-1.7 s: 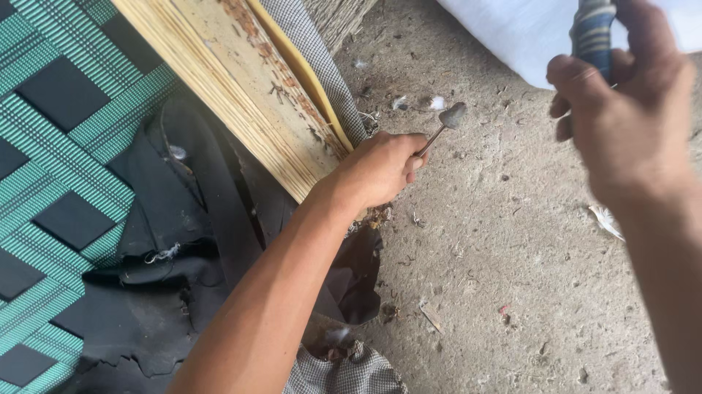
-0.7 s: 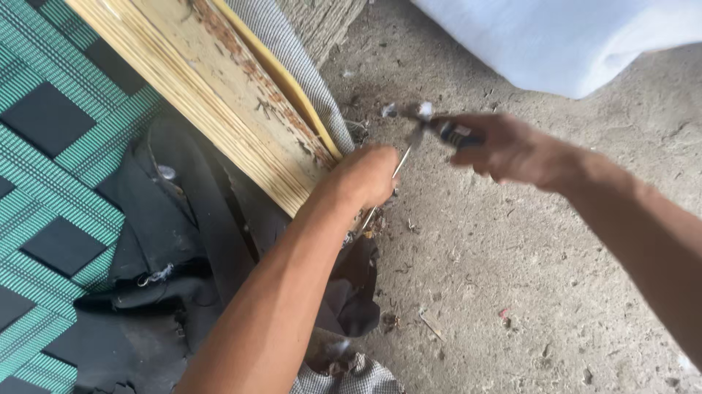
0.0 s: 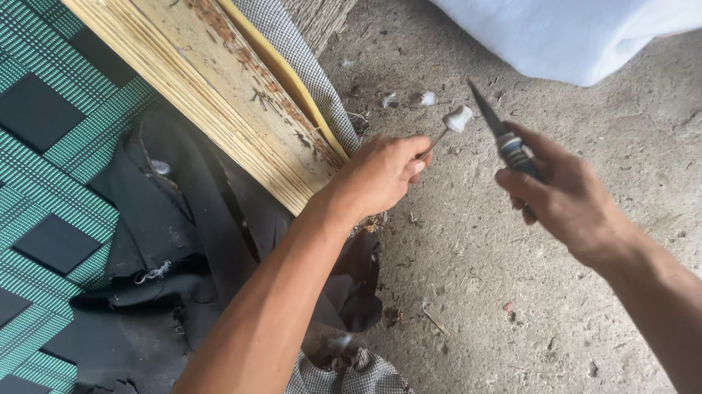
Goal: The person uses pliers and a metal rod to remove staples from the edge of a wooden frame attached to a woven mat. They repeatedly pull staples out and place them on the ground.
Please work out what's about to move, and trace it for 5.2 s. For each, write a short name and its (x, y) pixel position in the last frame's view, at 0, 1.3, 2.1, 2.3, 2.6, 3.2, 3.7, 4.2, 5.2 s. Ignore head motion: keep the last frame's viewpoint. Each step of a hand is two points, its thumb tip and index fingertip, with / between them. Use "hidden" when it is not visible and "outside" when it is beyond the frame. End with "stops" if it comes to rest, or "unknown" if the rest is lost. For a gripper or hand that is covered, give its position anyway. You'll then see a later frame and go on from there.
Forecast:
long-nose pliers with blue and gray handles: (511, 148) (517, 140) (540, 150) (548, 141) (570, 111) (641, 42) (550, 88) (488, 134) (546, 123)
thin metal rod with a whitish knob: (431, 146) (432, 153) (437, 152) (439, 150) (437, 149) (437, 154) (435, 160) (412, 156) (436, 165)
left hand: (419, 160)/(422, 169) (421, 171)/(424, 176) (424, 170)/(421, 174) (427, 166)/(429, 171) (423, 171)/(424, 173) (425, 176)/(421, 178) (427, 175)/(422, 179) (411, 172)/(406, 172) (427, 175)/(433, 168)
right hand: (505, 179)/(515, 132) (527, 92)/(527, 76) (533, 185)/(543, 135) (551, 168)/(555, 123) (565, 114)/(552, 92) (612, 85)/(657, 19) (540, 97)/(518, 76) (494, 170)/(491, 128) (557, 142)/(539, 98)

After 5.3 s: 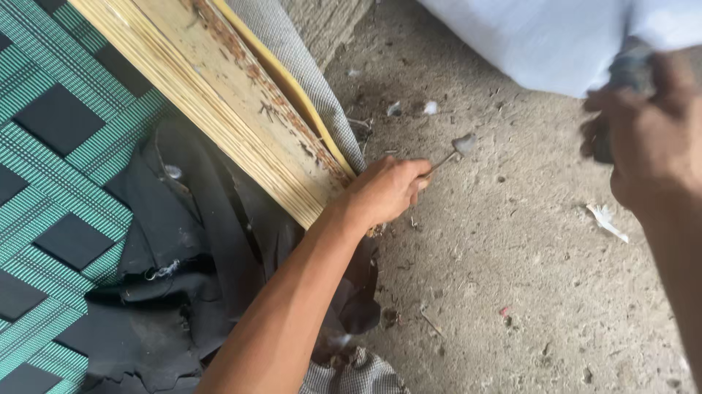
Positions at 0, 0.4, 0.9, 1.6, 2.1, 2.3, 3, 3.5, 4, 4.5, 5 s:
long-nose pliers with blue and gray handles: (630, 66) (607, 72) (520, 113) (551, 89) (518, 116) (518, 133) (535, 41) (474, 103) (315, 94) (344, 187) (389, 178)
thin metal rod with a whitish knob: (437, 166) (433, 164) (429, 169) (425, 170) (433, 156) (433, 166) (412, 175) (326, 209) (332, 198) (329, 215) (327, 214)
left hand: (421, 188)/(418, 195) (425, 184)/(418, 194) (419, 183)/(414, 191) (417, 190)/(409, 196) (427, 171)/(425, 182) (424, 180)/(418, 188) (402, 199)/(403, 199) (335, 211)/(337, 207) (341, 206)/(346, 205) (340, 221)/(343, 218) (338, 217)/(341, 212)
right hand: (590, 102)/(596, 63) (573, 92)/(572, 78) (513, 137)/(496, 93) (502, 136)/(500, 105) (507, 144)/(521, 106) (507, 164)/(521, 126) (526, 88)/(538, 8) (470, 148)/(480, 74) (346, 148)/(303, 69) (383, 195)/(319, 169) (403, 211)/(381, 154)

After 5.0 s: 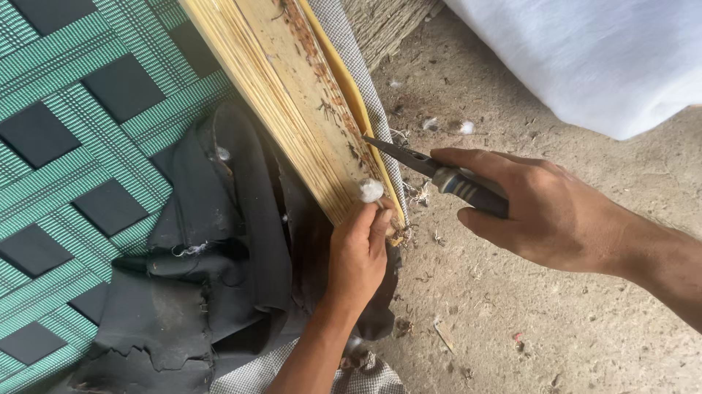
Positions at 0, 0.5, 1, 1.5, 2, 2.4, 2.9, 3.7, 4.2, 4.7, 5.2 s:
long-nose pliers with blue and gray handles: (450, 181) (478, 81) (411, 162) (427, 132) (432, 89) (402, 113) (410, 158) (477, 256) (447, 214) (442, 203) (442, 176)
thin metal rod with a whitish knob: (380, 206) (395, 201) (395, 194) (394, 196) (387, 192) (388, 191) (397, 190) (447, 340) (442, 340) (446, 340) (448, 338)
left hand: (391, 210)/(393, 206) (400, 209)/(400, 206) (403, 201)/(399, 200) (400, 205)/(401, 205) (395, 197)/(397, 197) (397, 195)/(398, 195) (400, 213)/(402, 208) (444, 351)/(441, 349) (436, 356)/(438, 354) (439, 351)/(441, 352) (435, 348)/(434, 350)
right hand: (461, 213)/(443, 156) (466, 150)/(449, 45) (444, 158)/(395, 116) (464, 160)/(415, 107) (453, 139)/(432, 53) (431, 137)/(375, 82) (426, 144)/(369, 112) (496, 287)/(471, 274) (458, 231)/(447, 234) (447, 217)/(453, 215) (439, 171)/(444, 166)

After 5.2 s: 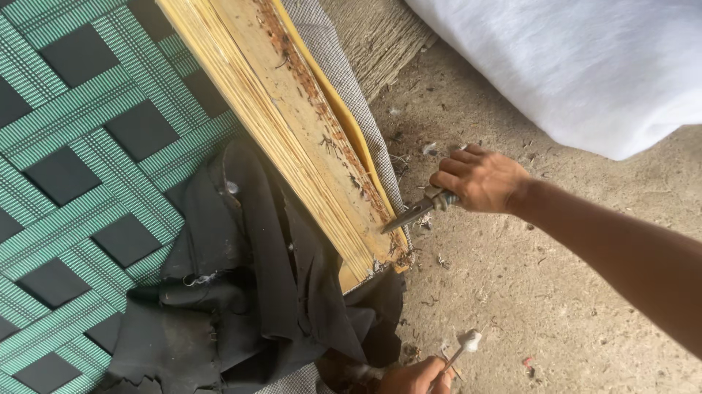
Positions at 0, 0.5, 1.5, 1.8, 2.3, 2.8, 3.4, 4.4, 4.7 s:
long-nose pliers with blue and gray handles: (434, 200) (433, 223) (419, 220) (424, 220) (416, 219) (416, 217) (432, 228) (444, 242) (470, 251)
thin metal rod with a whitish knob: (451, 362) (449, 364) (442, 364) (444, 357) (446, 356) (449, 358) (454, 357) (440, 340) (367, 268)
left hand: (438, 373)/(438, 375) (440, 376)/(440, 378) (441, 377)/(442, 378) (436, 370)/(435, 377) (439, 371)/(438, 374) (443, 372)/(441, 375) (446, 378)/(445, 379) (436, 359)/(438, 362) (381, 281)/(382, 278)
right hand: (431, 195)/(436, 190) (446, 242)/(455, 244) (419, 214)/(427, 210) (435, 243)/(437, 240) (427, 238)/(447, 241) (415, 239)/(443, 238) (437, 230)/(425, 214) (449, 263)/(471, 274) (491, 276)/(491, 269)

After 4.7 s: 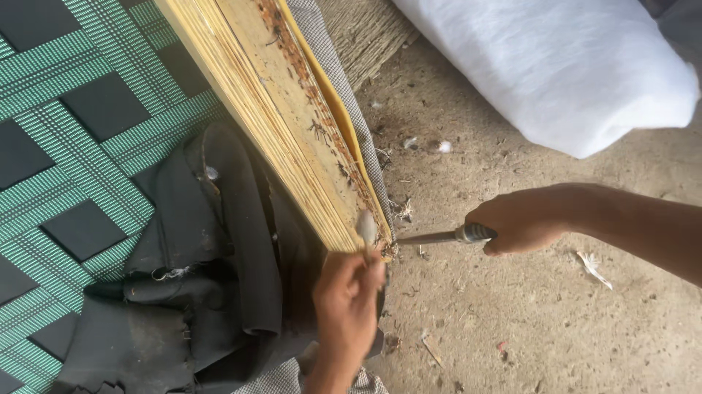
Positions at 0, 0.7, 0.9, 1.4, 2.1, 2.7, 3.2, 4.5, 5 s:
long-nose pliers with blue and gray handles: (463, 234) (459, 227) (439, 244) (462, 286) (455, 257) (488, 284) (484, 276) (485, 279) (442, 243)
thin metal rod with a whitish knob: (367, 255) (368, 216) (365, 227) (347, 229) (356, 270) (365, 217) (356, 216) (360, 231) (356, 272)
left hand: (383, 267)/(383, 264) (381, 221)/(372, 219) (377, 230)/(361, 235) (358, 235)/(353, 238) (371, 271)/(375, 281) (377, 218)/(370, 212) (368, 217)/(368, 213) (371, 229)/(369, 223) (369, 270)/(366, 265)
right hand: (484, 256)/(483, 251) (489, 235)/(486, 232) (467, 261)/(469, 253) (475, 285)/(468, 278) (469, 275)/(472, 277) (501, 300)/(498, 297) (497, 293)/(494, 291) (497, 296)/(490, 290) (450, 259)/(457, 267)

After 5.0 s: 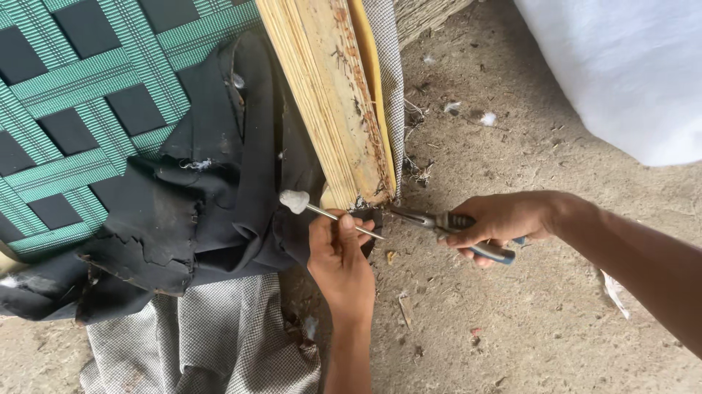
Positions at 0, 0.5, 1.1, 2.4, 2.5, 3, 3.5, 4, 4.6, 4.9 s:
long-nose pliers with blue and gray handles: (448, 224) (512, 228) (489, 259) (445, 176) (409, 154) (329, 72) (365, 128) (404, 99) (500, 155) (483, 137)
thin metal rod with a whitish knob: (335, 218) (343, 200) (353, 183) (351, 175) (355, 174) (359, 173) (370, 176) (405, 199) (381, 177) (408, 151)
left hand: (346, 220)/(349, 215) (357, 202)/(357, 199) (361, 181)/(361, 180) (359, 174)/(362, 172) (362, 175)/(366, 174) (368, 172)/(369, 173) (378, 174)/(378, 175) (411, 198)/(405, 199) (391, 177)/(392, 177) (415, 164)/(405, 165)
right hand: (449, 243)/(455, 253) (514, 245)/(515, 237) (489, 281)/(486, 274) (467, 228)/(430, 168) (449, 196)/(407, 132) (389, 103)/(327, 49) (412, 136)/(332, 100) (433, 145)/(417, 84) (500, 188)/(499, 174) (490, 169)/(487, 122)

